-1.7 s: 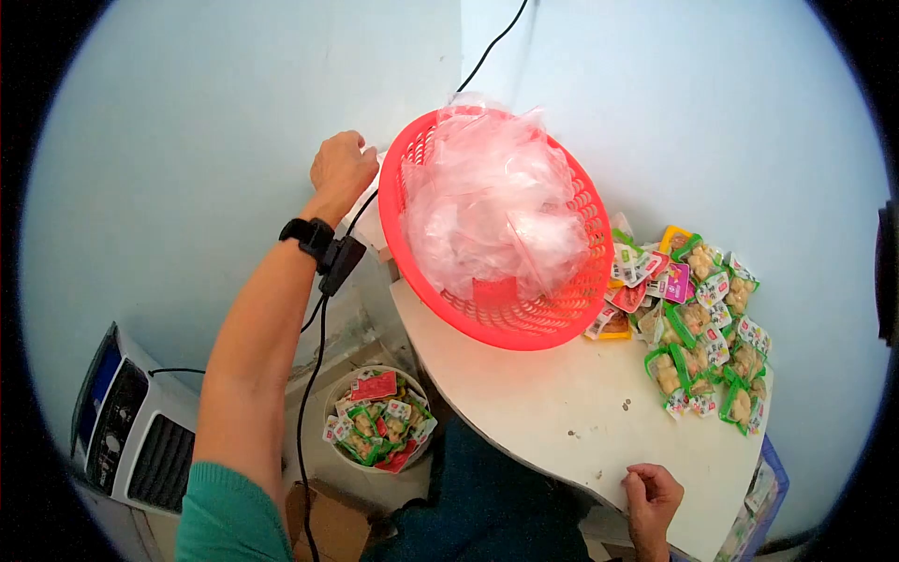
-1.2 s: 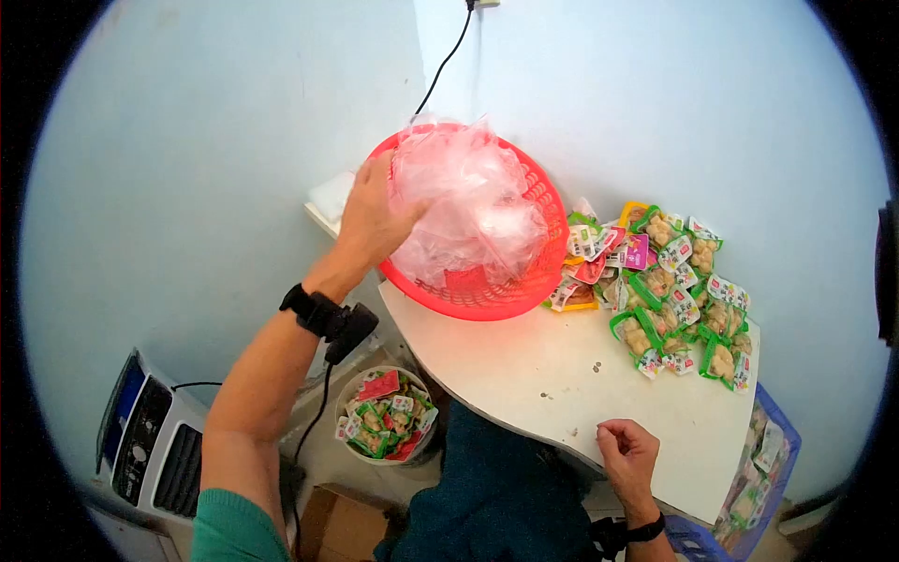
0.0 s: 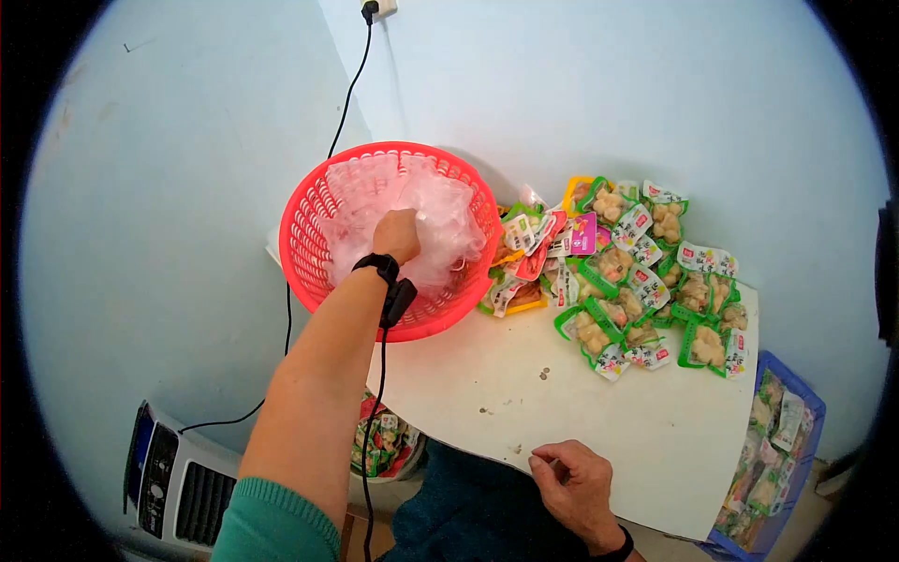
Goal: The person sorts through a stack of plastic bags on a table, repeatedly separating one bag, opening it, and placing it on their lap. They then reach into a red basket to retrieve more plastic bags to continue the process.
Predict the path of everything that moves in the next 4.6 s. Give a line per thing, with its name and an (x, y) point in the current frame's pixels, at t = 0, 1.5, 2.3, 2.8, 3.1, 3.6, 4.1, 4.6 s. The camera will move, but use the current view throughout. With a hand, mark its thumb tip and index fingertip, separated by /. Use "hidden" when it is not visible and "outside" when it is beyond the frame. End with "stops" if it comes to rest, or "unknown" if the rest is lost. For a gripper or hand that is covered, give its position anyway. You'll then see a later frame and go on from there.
bunch of clear plastic bags: (414, 225) (427, 245) (432, 246) (421, 229) (389, 160) (376, 168) (395, 227) (393, 269)
left hand: (410, 237)/(412, 220) (405, 263)/(409, 214) (417, 287)/(415, 219) (396, 229)/(399, 222) (362, 160)/(355, 150) (337, 178)/(345, 154) (355, 213)/(373, 198) (385, 259)/(396, 257)

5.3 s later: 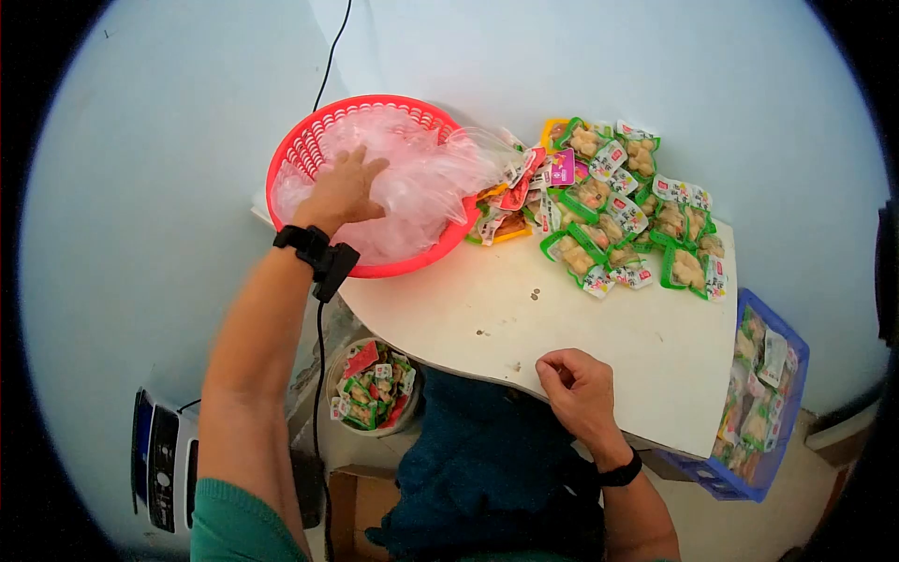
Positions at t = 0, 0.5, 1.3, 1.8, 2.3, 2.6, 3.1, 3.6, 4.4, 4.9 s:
bunch of clear plastic bags: (389, 183) (397, 196) (401, 181) (353, 193) (301, 223) (302, 373) (356, 453) (466, 476) (468, 435) (467, 423)
dark teal towel: (485, 464) (485, 464) (485, 464) (485, 464) (485, 464) (485, 464) (484, 480) (509, 535) (428, 432) (428, 432)
left hand: (372, 213)/(385, 163) (396, 247)/(409, 182) (373, 188)/(389, 166) (321, 133)/(330, 109) (257, 204)/(251, 186) (304, 394)/(293, 363) (376, 475)/(354, 445) (462, 498)/(468, 477) (491, 446)/(490, 437) (482, 436)/(477, 420)
right hand: (542, 367)/(543, 365) (540, 366)/(542, 364) (546, 364)/(548, 360) (542, 362)/(544, 361) (542, 363)/(543, 362) (509, 445)/(509, 443) (518, 483)/(518, 481) outside (485, 454)/(480, 441) (465, 435)/(466, 427)

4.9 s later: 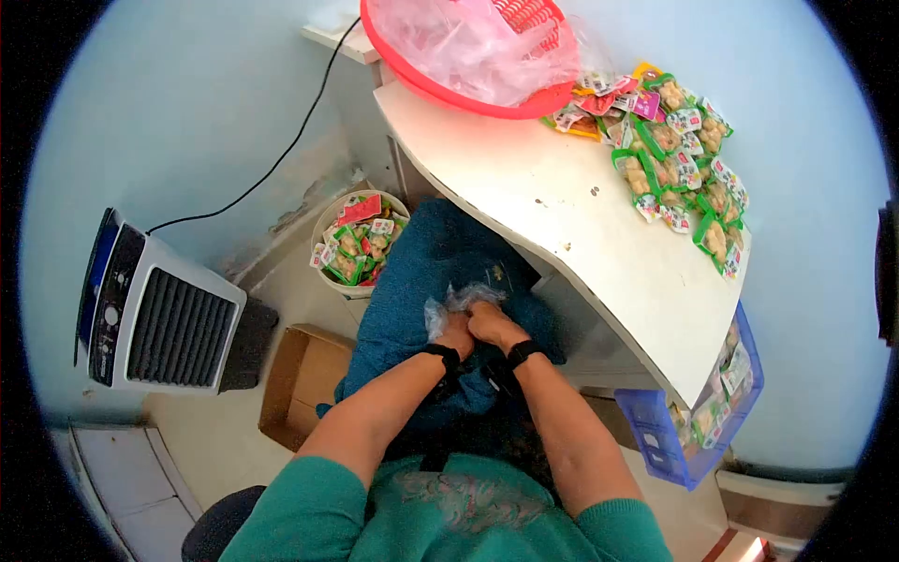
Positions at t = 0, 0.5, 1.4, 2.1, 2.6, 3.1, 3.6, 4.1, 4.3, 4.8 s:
bunch of clear plastic bags: (459, 303) (469, 309) (471, 333) stops
bunch of clear plastic bags: (471, 49) (471, 49) (471, 49) (471, 49) (469, 55) (478, 46) (466, 56) (496, 39) (508, 33) (492, 60)
left hand: (467, 323)/(465, 306) (461, 335)/(462, 322) (473, 311)/(460, 280) (470, 303)/(462, 278) (471, 304)/(462, 281) (473, 302)/(463, 282) stops
right hand: (461, 314)/(461, 307) (447, 323)/(449, 309) (608, 119)/(611, 101) (567, 47)/(547, 5) (556, 66)/(551, 66) (545, 34)/(548, 35) (454, 104)/(465, 78) (540, 34)/(545, 32) (561, 11)/(565, 12) (541, 82)/(534, 63)

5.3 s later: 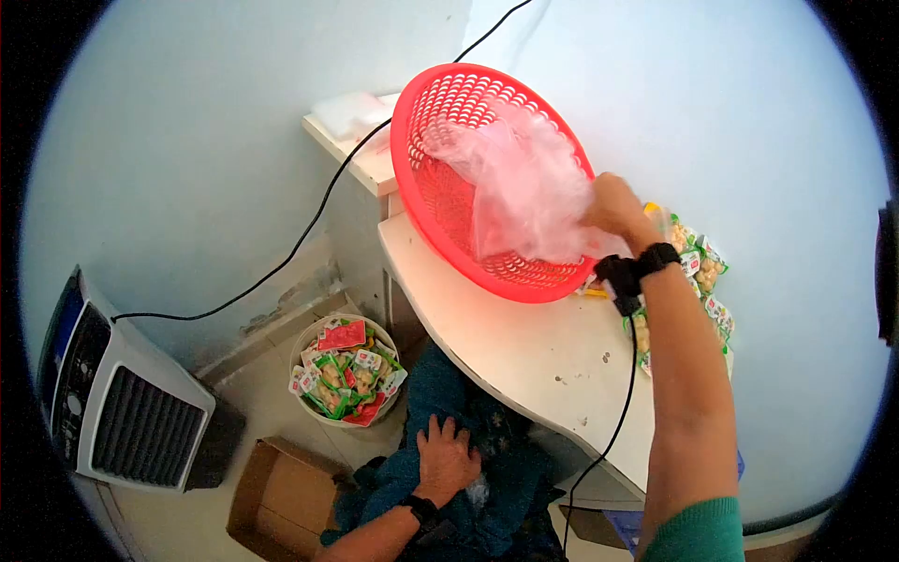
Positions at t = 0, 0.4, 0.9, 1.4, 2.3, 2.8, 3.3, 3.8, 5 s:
bunch of clear plastic bags: (531, 190) (503, 153) (469, 164) (593, 344) (496, 460) (482, 449) (473, 447) (495, 486) (495, 486)
clear zip bag: hidden hidden hidden hidden hidden (564, 516) (632, 501) (653, 516) outside
left hand: (473, 452)/(462, 434) (472, 451)/(461, 434) (475, 449)/(465, 433) (468, 447)/(458, 434) (477, 471)/(488, 448) (477, 474)/(471, 467) (470, 480)/(466, 473) (521, 490)/(518, 467) outside
right hand: (587, 219)/(593, 202) (517, 178)/(519, 148) (490, 178)/(498, 171) (588, 376)/(595, 342) (494, 501)/(507, 481) (589, 508)/(594, 506) (673, 474)/(659, 478) (655, 491)/(639, 501) outside

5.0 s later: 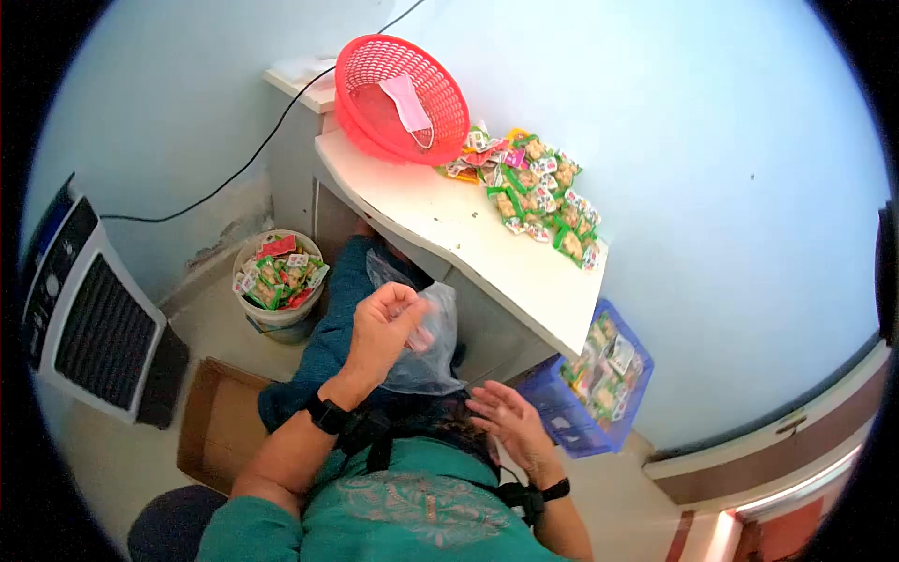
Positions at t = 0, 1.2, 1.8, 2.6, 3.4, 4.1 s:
clear zip bag: (424, 341) (451, 400) (455, 406) (466, 362) (485, 338) (515, 256)
left hand: (422, 303)/(420, 306) (401, 324)/(417, 366) (420, 350)/(420, 386) (388, 302)/(393, 314) (422, 305)/(421, 313) (472, 232)/(468, 224)
right hand: (497, 406)/(487, 385) (550, 376)/(545, 381) (542, 373)/(541, 374) (549, 368)/(545, 375) (565, 330)/(560, 343) (542, 269)/(566, 244)

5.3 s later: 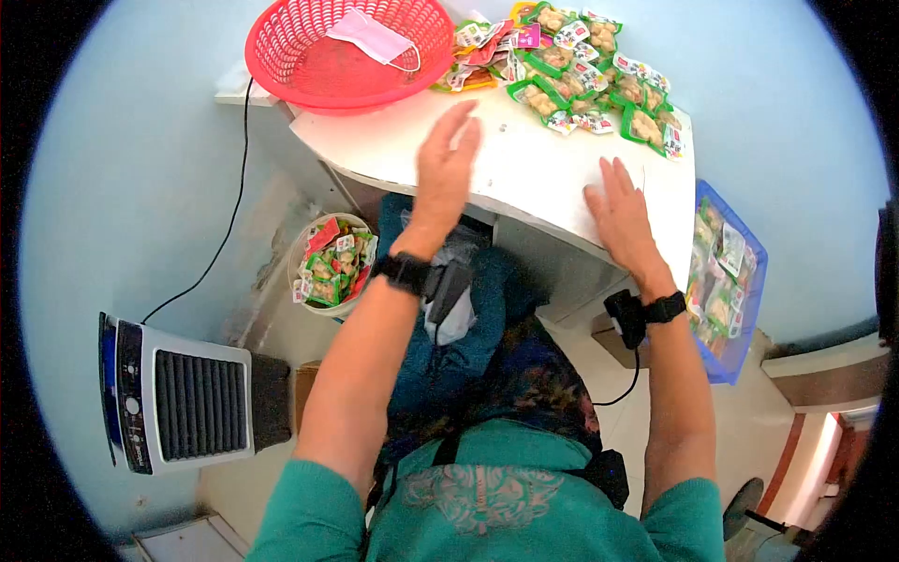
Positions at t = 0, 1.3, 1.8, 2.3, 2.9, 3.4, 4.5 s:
bunch of clear plastic bags: (449, 288) (431, 278) (436, 306) (406, 420) stops
clear zip bag: hidden (426, 255) (473, 264) (531, 279) (540, 333) (533, 337) (539, 384)
left hand: (476, 125)/(474, 106) (465, 323)/(466, 309) (463, 322)/(461, 305) (383, 273)/(438, 270) (424, 291)/(431, 280) (423, 297)/(432, 285) (503, 374)/(502, 364)
right hand: (587, 191)/(604, 165) (442, 244)/(443, 244) (515, 245)/(521, 246) (647, 252)/(637, 263) (640, 322)/(635, 329) (629, 326)/(624, 329) (566, 365)/(570, 359)

